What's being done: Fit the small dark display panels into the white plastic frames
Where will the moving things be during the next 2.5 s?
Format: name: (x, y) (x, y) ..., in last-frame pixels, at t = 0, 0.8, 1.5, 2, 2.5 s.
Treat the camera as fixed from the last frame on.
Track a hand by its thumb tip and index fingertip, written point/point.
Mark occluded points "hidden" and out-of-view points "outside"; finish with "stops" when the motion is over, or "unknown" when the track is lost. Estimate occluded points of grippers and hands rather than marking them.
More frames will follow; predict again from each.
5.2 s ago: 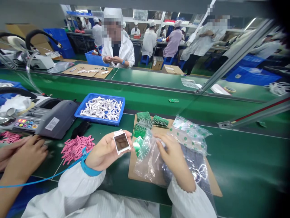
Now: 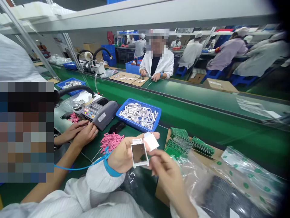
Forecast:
white plastic frame: (140, 153) (155, 150) (129, 118) (127, 120) (138, 128)
small white backing sheet: (151, 142) (159, 151) (129, 117) (128, 118) (138, 126)
left hand: (130, 151)/(145, 151) (156, 156)/(162, 143) (124, 115)/(132, 116) (122, 114)/(133, 116) (133, 120)/(145, 124)
right hand: (149, 157)/(145, 156) (167, 162)/(162, 156) (141, 143)/(140, 143) (122, 143)/(121, 138) (136, 140)/(138, 142)

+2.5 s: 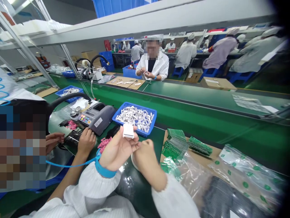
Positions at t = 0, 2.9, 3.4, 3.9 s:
white plastic frame: (128, 131) hidden outside (164, 181)
small dark display panel: hidden hidden outside (164, 180)

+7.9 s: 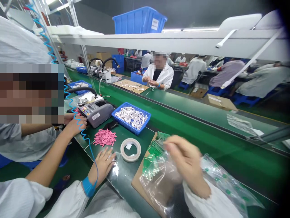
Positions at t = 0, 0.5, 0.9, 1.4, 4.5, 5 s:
left hand: (113, 161)/(116, 154) (127, 140)/(130, 137) (123, 150)/(124, 143) (124, 147)/(125, 141) (109, 150)/(115, 143) (80, 162)/(112, 148)

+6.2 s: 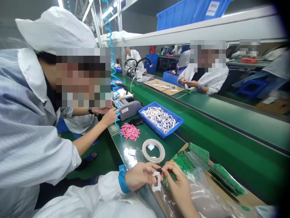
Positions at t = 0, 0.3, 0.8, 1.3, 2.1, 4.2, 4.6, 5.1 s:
white plastic frame: (156, 182) (156, 181) (136, 151) (132, 166) (158, 180) (133, 152) (145, 162) (150, 174)
small dark display panel: (161, 170) (160, 169) (154, 164) (146, 157) (186, 175) (146, 147) (161, 158) (167, 164)
left hand: (157, 179)/(162, 177) (157, 180)/(162, 176) (134, 148)/(142, 147) (125, 157)/(141, 161) (153, 171)/(171, 180) (126, 144)/(140, 146) (137, 151)/(157, 159) (144, 161)/(162, 170)
right hand: (163, 167)/(163, 175) (163, 167)/(164, 175) (157, 164)/(155, 171) (159, 154)/(160, 156) (172, 181)/(174, 165) (134, 155)/(133, 158) (167, 165)/(164, 146) (172, 170)/(172, 159)

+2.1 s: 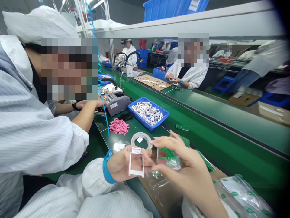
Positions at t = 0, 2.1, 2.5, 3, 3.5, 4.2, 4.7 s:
white plastic frame: (136, 162) (116, 142) (126, 149) (129, 158) (136, 156) (132, 141) (117, 134)
small dark display panel: (162, 156) (129, 136) (140, 144) (146, 149) (137, 157) (132, 141) (117, 134)
left hand: (132, 155)/(148, 162) (110, 134)/(123, 136) (119, 139)/(137, 145) (124, 147)/(140, 153) (130, 155)/(145, 156) (129, 133)/(138, 138) (113, 128)/(122, 131)
right hand: (150, 162)/(152, 149) (121, 146)/(120, 149) (147, 150)/(145, 134) (152, 154)/(151, 144) (143, 159)/(139, 151) (165, 152)/(161, 149) (161, 155)/(160, 150)

